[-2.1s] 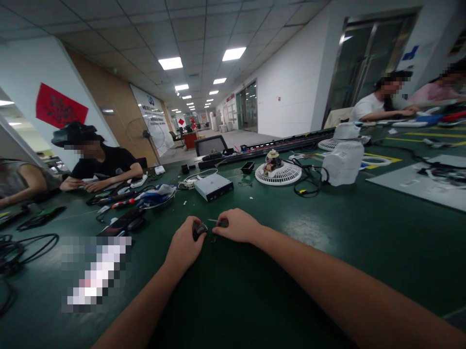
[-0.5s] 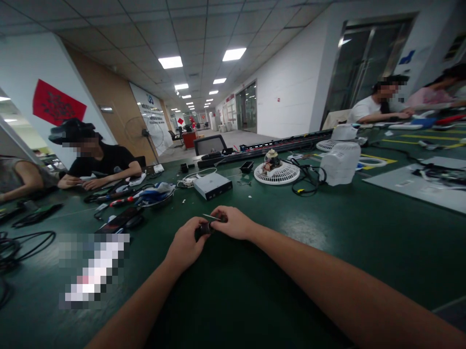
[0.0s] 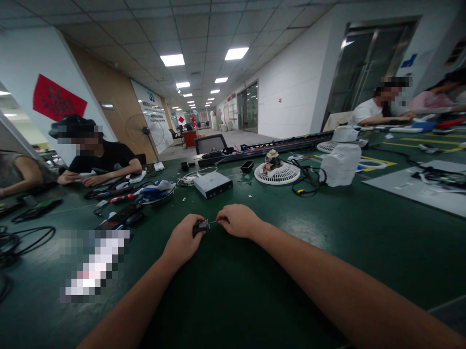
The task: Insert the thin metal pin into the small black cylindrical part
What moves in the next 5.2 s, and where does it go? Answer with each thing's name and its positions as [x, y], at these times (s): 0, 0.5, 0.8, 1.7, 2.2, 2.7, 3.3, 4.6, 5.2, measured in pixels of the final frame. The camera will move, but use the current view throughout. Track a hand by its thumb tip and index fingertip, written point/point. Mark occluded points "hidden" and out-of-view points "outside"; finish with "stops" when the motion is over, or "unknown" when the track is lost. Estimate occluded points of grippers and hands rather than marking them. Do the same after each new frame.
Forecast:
thin metal pin tool with dark handle: [218, 221] [221, 221] [224, 214] [214, 218] [218, 222] [216, 220] [218, 221] [219, 209] [216, 220]
left hand: [203, 231]/[206, 223] [205, 232]/[209, 224] [203, 230]/[205, 219] [206, 233]/[212, 224] [209, 238]/[215, 228] [207, 234]/[211, 224] [205, 233]/[207, 223] [208, 231]/[209, 222] [211, 238]/[215, 223]
right hand: [221, 223]/[216, 224] [220, 225]/[217, 226] [224, 219]/[225, 220] [211, 228]/[214, 223] [214, 230]/[215, 226] [210, 225]/[212, 223] [220, 223]/[218, 222] [212, 219]/[210, 218] [212, 229]/[217, 224]

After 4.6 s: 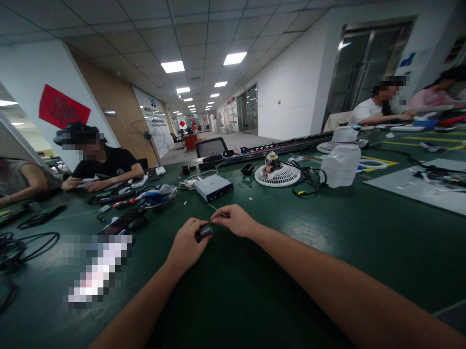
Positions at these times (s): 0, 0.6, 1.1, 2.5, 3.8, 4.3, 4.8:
small black cylindrical part: [204, 232] [205, 237] [197, 226] [193, 229] hidden hidden hidden
thin metal pin tool with dark handle: [220, 212] [217, 223] [217, 219] [219, 222] [216, 229] [205, 238] [226, 233]
small round metal cap: [212, 222] hidden hidden [218, 242] stops
left hand: [209, 235]/[210, 225] [212, 241]/[216, 227] [205, 230]/[203, 219] [196, 231]/[198, 222] unknown
right hand: [213, 223]/[211, 222] [213, 233]/[218, 228] [217, 220]/[215, 218] [218, 227]/[222, 228] [217, 232]/[220, 231] [204, 247]/[205, 242] [219, 249]/[217, 244]

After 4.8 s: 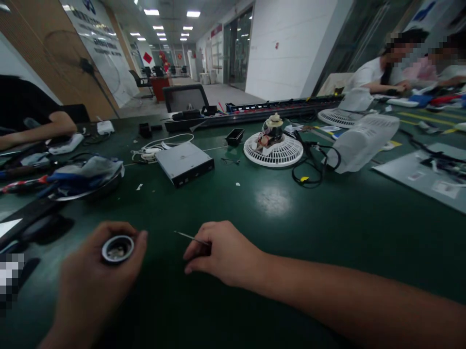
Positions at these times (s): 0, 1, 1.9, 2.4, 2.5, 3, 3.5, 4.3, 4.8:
small black cylindrical part: hidden [179, 253] [162, 252] [179, 263] [180, 261] [174, 257] [174, 254] [178, 248] [187, 260]
thin metal pin tool with dark handle: [199, 240] [207, 236] [200, 245] [206, 252] [206, 251] [208, 233] [206, 232] [208, 227] [204, 237]
small round metal cap: [184, 264] [184, 264] [184, 264] [184, 264] [184, 264] [184, 264] [184, 264] [191, 245] hidden
right hand: [186, 271]/[184, 262] [190, 249]/[184, 250] [207, 248]/[194, 248] [204, 259]/[192, 257] [205, 254]/[196, 253] [203, 244]/[205, 240] [199, 239]/[203, 241] [196, 244]/[193, 241] [191, 260]/[195, 255]

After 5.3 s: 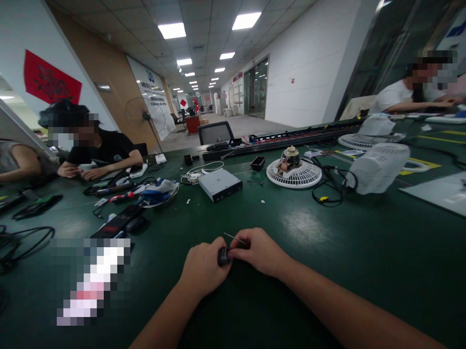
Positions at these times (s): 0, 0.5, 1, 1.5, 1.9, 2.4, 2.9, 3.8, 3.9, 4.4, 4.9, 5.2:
small black cylindrical part: [223, 256] [224, 257] [207, 245] [218, 251] [220, 251] [216, 247] [216, 247] [223, 248] [224, 246] [225, 250] [213, 238] [216, 240]
thin metal pin tool with dark handle: [237, 239] [237, 241] [237, 242] [238, 246] [238, 249] [239, 237] [249, 231] [248, 236] [248, 233] [240, 240] [240, 234] [238, 238]
left hand: [227, 257]/[224, 257] [228, 259]/[228, 254] [215, 242]/[209, 248] [219, 249]/[216, 253] [219, 250]/[216, 253] [218, 246]/[213, 250] [219, 246]/[215, 245] [224, 251]/[225, 244] [225, 251]/[225, 244] [223, 253]/[228, 247] [216, 240]/[217, 230] [218, 243]/[222, 232]
right hand: [230, 256]/[231, 254] [229, 258]/[231, 250] [240, 244]/[231, 243] [237, 250]/[229, 250] [237, 252]/[232, 253] [238, 237]/[233, 232] [240, 240]/[234, 233] [235, 244]/[232, 243] [234, 244]/[233, 243] [236, 250]/[235, 244] [243, 238]/[236, 236] [242, 241]/[233, 240]

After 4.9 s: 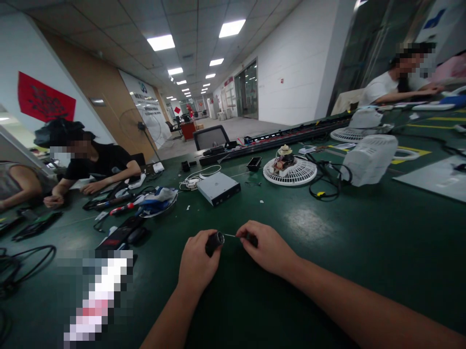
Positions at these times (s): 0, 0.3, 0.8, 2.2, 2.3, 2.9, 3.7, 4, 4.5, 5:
small black cylindrical part: [215, 242] [217, 245] [220, 246] [215, 240] [215, 240] [227, 248] [232, 252] [232, 251] [217, 242] [221, 244]
thin metal pin tool with dark handle: [240, 237] [239, 240] [240, 239] [239, 249] [239, 245] [245, 237] [243, 238] stops
left hand: [217, 244]/[218, 234] [220, 247]/[223, 236] [218, 249]/[225, 238] [214, 242]/[216, 230] [216, 243]/[217, 230] [232, 253]/[232, 235] [235, 259]/[239, 244] [233, 257]/[238, 244] [218, 244]/[219, 234] [220, 246]/[226, 236]
right hand: [244, 240]/[237, 239] [243, 243]/[234, 243] [243, 243]/[234, 244] [236, 264]/[239, 259] [235, 254]/[236, 252] [236, 243]/[231, 244] [236, 251]/[237, 251] [237, 250]/[236, 250] [243, 241]/[235, 240] [244, 243]/[236, 242]

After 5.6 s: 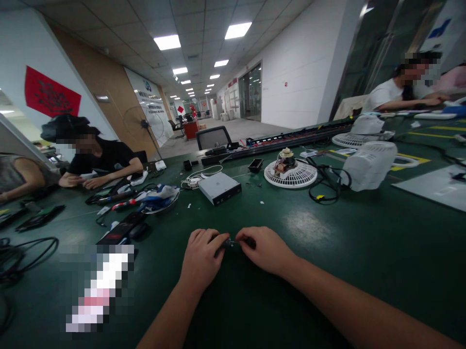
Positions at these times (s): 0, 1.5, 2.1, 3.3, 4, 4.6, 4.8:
thin metal pin tool with dark handle: [241, 241] [249, 224] [243, 239] [241, 237] [241, 238] [245, 231] [240, 243]
left hand: [220, 247]/[228, 237] [222, 248]/[225, 238] [227, 252]/[228, 243] [229, 253]/[232, 243] [220, 245]/[222, 233] [218, 244]/[222, 233] [215, 242]/[217, 233]
right hand: [242, 245]/[234, 245] [242, 230]/[240, 226] [236, 245]/[232, 244] [235, 248]/[237, 250] [243, 243]/[234, 242] [244, 239]/[243, 238] [235, 247]/[234, 242]

